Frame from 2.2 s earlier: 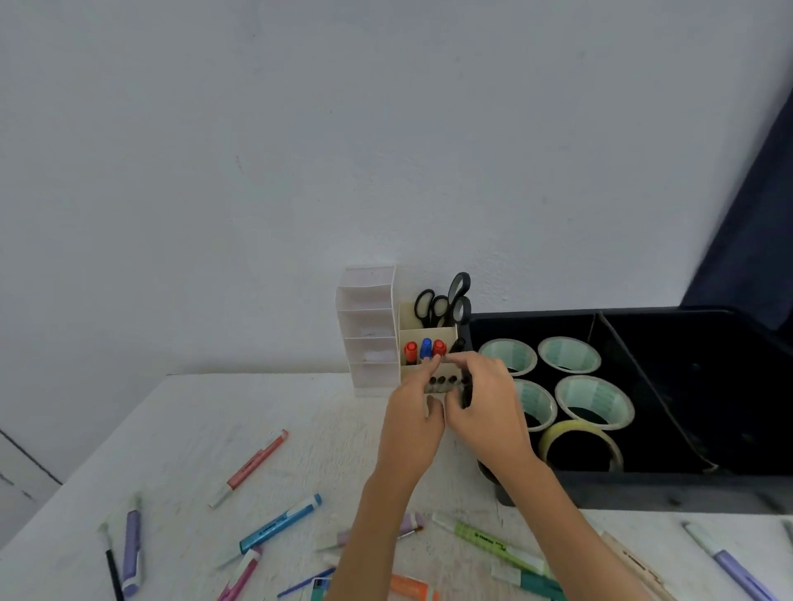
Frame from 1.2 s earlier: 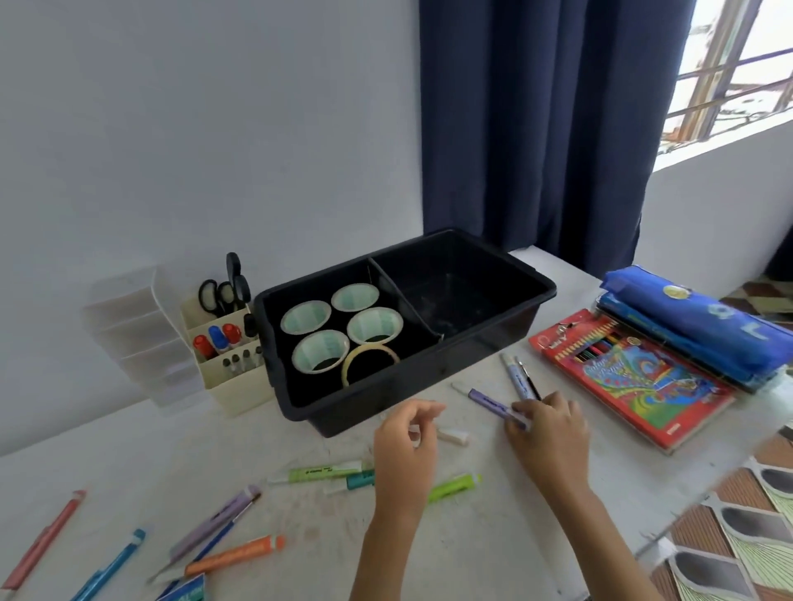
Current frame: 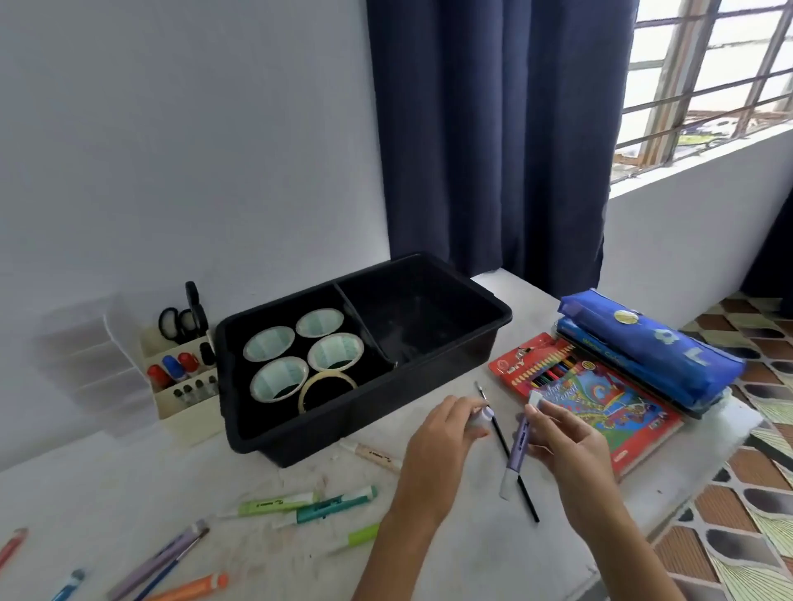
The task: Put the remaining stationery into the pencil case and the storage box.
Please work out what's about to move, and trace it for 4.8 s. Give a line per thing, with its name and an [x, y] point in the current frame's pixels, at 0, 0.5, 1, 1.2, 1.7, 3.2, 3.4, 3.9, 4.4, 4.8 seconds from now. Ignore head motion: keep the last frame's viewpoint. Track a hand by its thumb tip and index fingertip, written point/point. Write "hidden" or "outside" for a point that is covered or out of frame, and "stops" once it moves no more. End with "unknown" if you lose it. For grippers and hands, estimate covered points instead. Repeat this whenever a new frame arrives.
purple highlighter: [519, 444] [340, 442] [109, 390] [80, 355] [110, 331] [97, 339] stops
pale periwinkle highlighter: [481, 418] [275, 413] outside outside outside [85, 342] stops
blue highlighter: [69, 586] [69, 586] [69, 586] [69, 586] [69, 586] [69, 586] [69, 586] outside outside [5, 360]
left hand: [494, 423]/[491, 403] [272, 401]/[269, 386] outside outside outside [84, 355]/[87, 323] [48, 395]/[37, 367] outside outside outside
right hand: [526, 409]/[528, 400] [333, 410]/[329, 397] [99, 390]/[93, 370] [74, 366]/[62, 355] [110, 335]/[94, 335] [133, 351]/[102, 317] [105, 385]/[79, 363] [62, 584]/[53, 560] [23, 502]/[33, 484] [36, 353]/[35, 335]

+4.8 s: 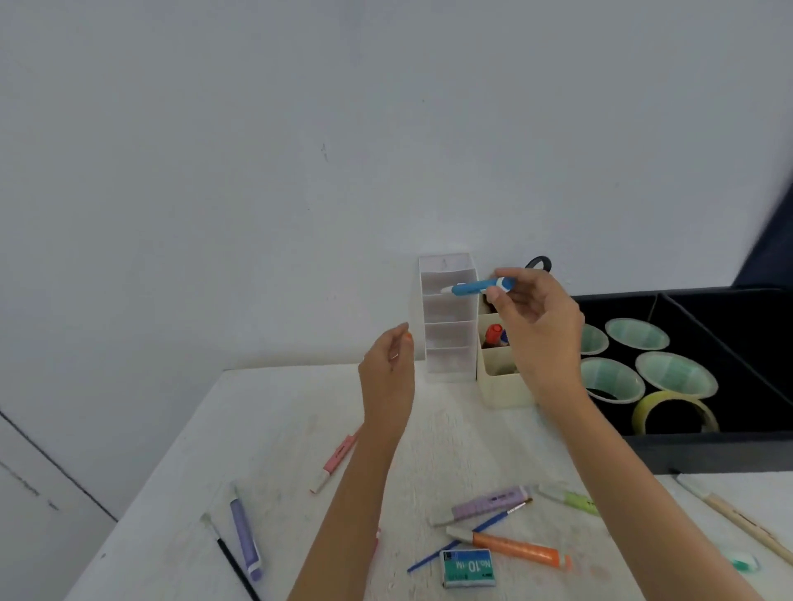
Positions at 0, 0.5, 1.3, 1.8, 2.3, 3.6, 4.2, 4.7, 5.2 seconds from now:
blue highlighter: [477, 286] [454, 284] stops
purple highlighter: [245, 534] [245, 534] [245, 534] [245, 534] [245, 534] [456, 364] [450, 272] [438, 288] [440, 291]
coral red highlighter: [338, 457] [338, 457] [338, 457] [338, 457] [338, 457] [373, 409] [400, 281] [415, 263] [419, 255]
left hand: [405, 334]/[404, 319] [425, 285]/[432, 310] [422, 282]/[421, 307] [335, 356]/[348, 342] [176, 519]/[199, 493] [376, 414]/[373, 399] [395, 277]/[388, 255] [408, 268]/[419, 253] [408, 261]/[420, 247]
right hand: [494, 287]/[496, 272] [453, 290]/[447, 277] [458, 294]/[443, 289] [376, 334]/[368, 323] [242, 533]/[263, 520] [469, 347]/[484, 333] [449, 276]/[445, 268] [438, 291]/[436, 295] [446, 290]/[451, 302]

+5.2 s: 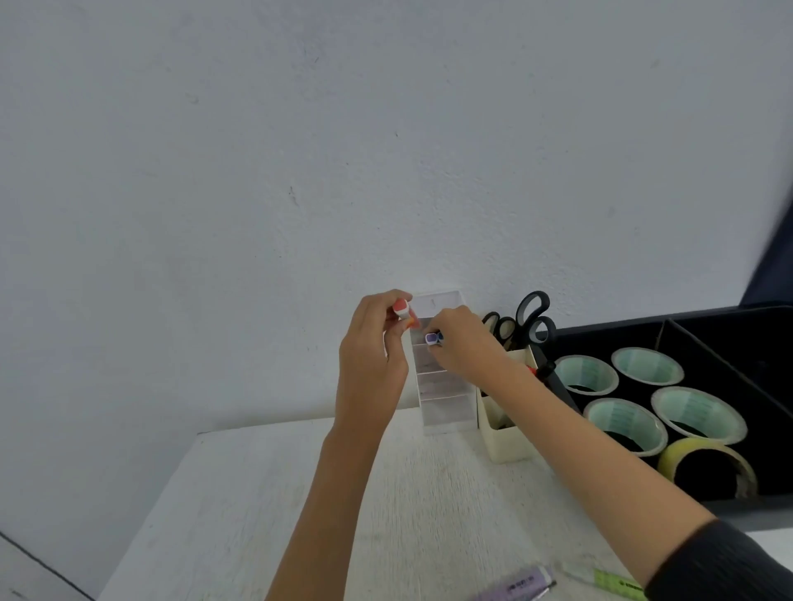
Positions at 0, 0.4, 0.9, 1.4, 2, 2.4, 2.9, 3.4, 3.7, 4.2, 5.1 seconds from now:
coral red highlighter: [404, 310] [420, 338] stops
lilac highlighter: [518, 587] [518, 587] [518, 587] [518, 587] [531, 577] [670, 593] [642, 558] [528, 410] [482, 372] [467, 364] [466, 365]
orange highlighter: outside outside outside outside outside outside [544, 522] [468, 457] [446, 407] [437, 374] [456, 365]
left hand: [392, 317]/[405, 301] [410, 346]/[424, 327] [407, 364]/[415, 345] [442, 435]/[437, 398] outside/[506, 571] outside [570, 546]/[572, 508] [493, 451]/[475, 423] [468, 414]/[454, 398] [451, 382]/[441, 364] [455, 360]/[459, 348]
right hand: [437, 335]/[444, 350] [438, 336]/[433, 341] [435, 336]/[430, 340] [482, 431]/[466, 412] [554, 592]/[544, 570] [655, 586]/[668, 582] [653, 548]/[643, 531] [531, 419]/[533, 401] [480, 376]/[477, 363] [474, 362]/[469, 362] [474, 370]/[464, 366]

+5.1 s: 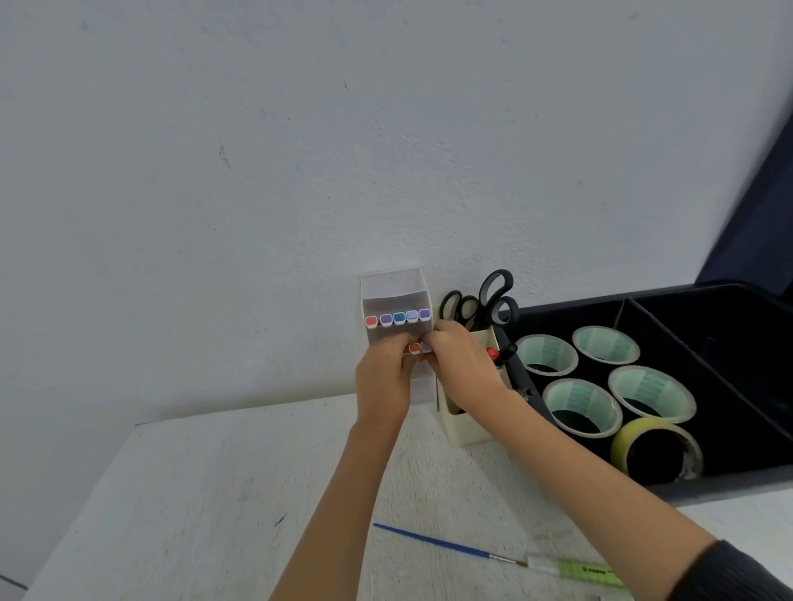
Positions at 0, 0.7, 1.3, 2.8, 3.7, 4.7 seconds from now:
light green highlighter: [585, 571] [585, 571] [585, 571] outside [509, 407] [400, 352]
beige highlighter: [755, 578] [755, 578] [755, 578] outside [430, 413] [386, 356]
left hand: [414, 344]/[419, 331] [429, 355]/[424, 334] [573, 539]/[592, 535] outside [441, 420]/[447, 400] [384, 359]/[391, 340]
right hand: [434, 353]/[425, 348] [459, 363]/[439, 345] [661, 553]/[642, 544] outside [516, 414]/[531, 387] [410, 346]/[401, 342]

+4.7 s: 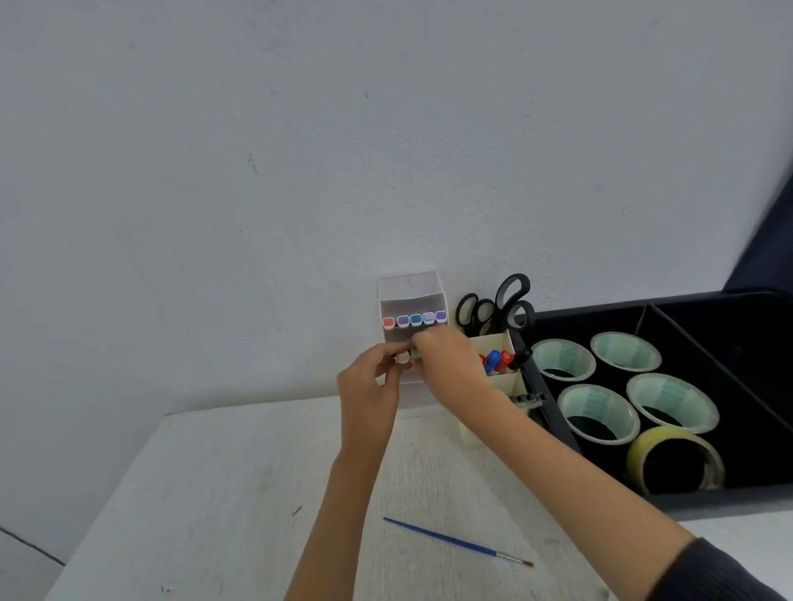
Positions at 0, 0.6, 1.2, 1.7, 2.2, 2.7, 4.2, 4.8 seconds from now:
neon yellow-green highlighter: outside outside outside outside outside [512, 479] [392, 354] [394, 354]
left hand: [399, 360]/[406, 341] [408, 351]/[415, 348] [550, 497]/[557, 479] outside/[674, 597] [600, 581]/[621, 573] [385, 481]/[400, 459] [361, 348]/[387, 345] [484, 454]/[516, 453]
right hand: [425, 348]/[416, 343] [446, 379]/[428, 345] [627, 510]/[601, 507] outside outside [494, 465]/[493, 439] [404, 354]/[397, 343] [529, 496]/[501, 477]

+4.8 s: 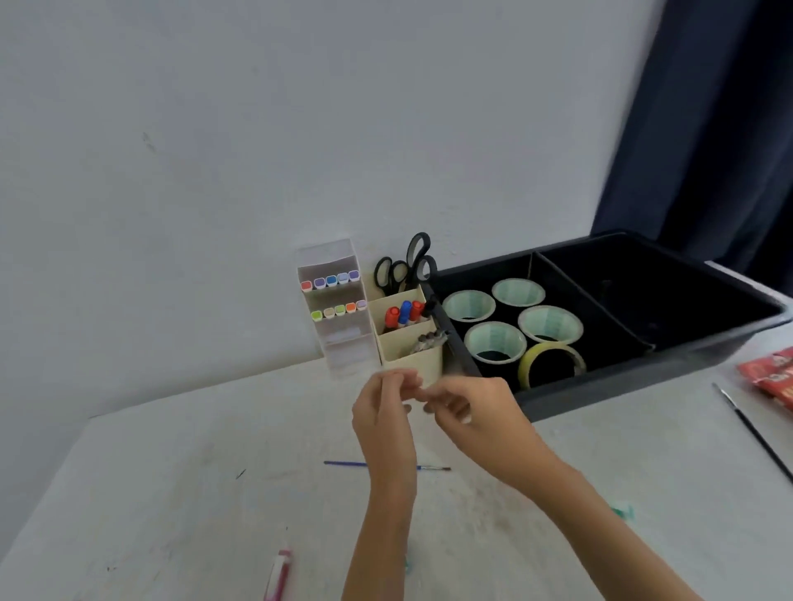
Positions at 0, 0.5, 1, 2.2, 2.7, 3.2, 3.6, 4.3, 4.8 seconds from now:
teal highlighter: [621, 512] [596, 499] [613, 489] [353, 355] [344, 338] [333, 335] [332, 337] [328, 352] [328, 352]
magenta pink highlighter: [279, 576] [279, 576] [279, 576] [276, 440] [309, 344] [322, 342] [320, 346] [317, 354] [317, 354]
left hand: [394, 378]/[419, 372] [533, 450]/[562, 453] [485, 461]/[516, 460] [289, 406]/[272, 397] [320, 346]/[312, 332] [321, 346]/[322, 335] [327, 343]/[332, 321] [169, 575]/[190, 542] outside
right hand: [432, 403]/[409, 394] [592, 496]/[582, 473] [595, 459]/[577, 448] [363, 354]/[367, 339] [352, 348]/[348, 338] [339, 344]/[327, 331] [340, 347]/[325, 330] [260, 563]/[228, 566] outside

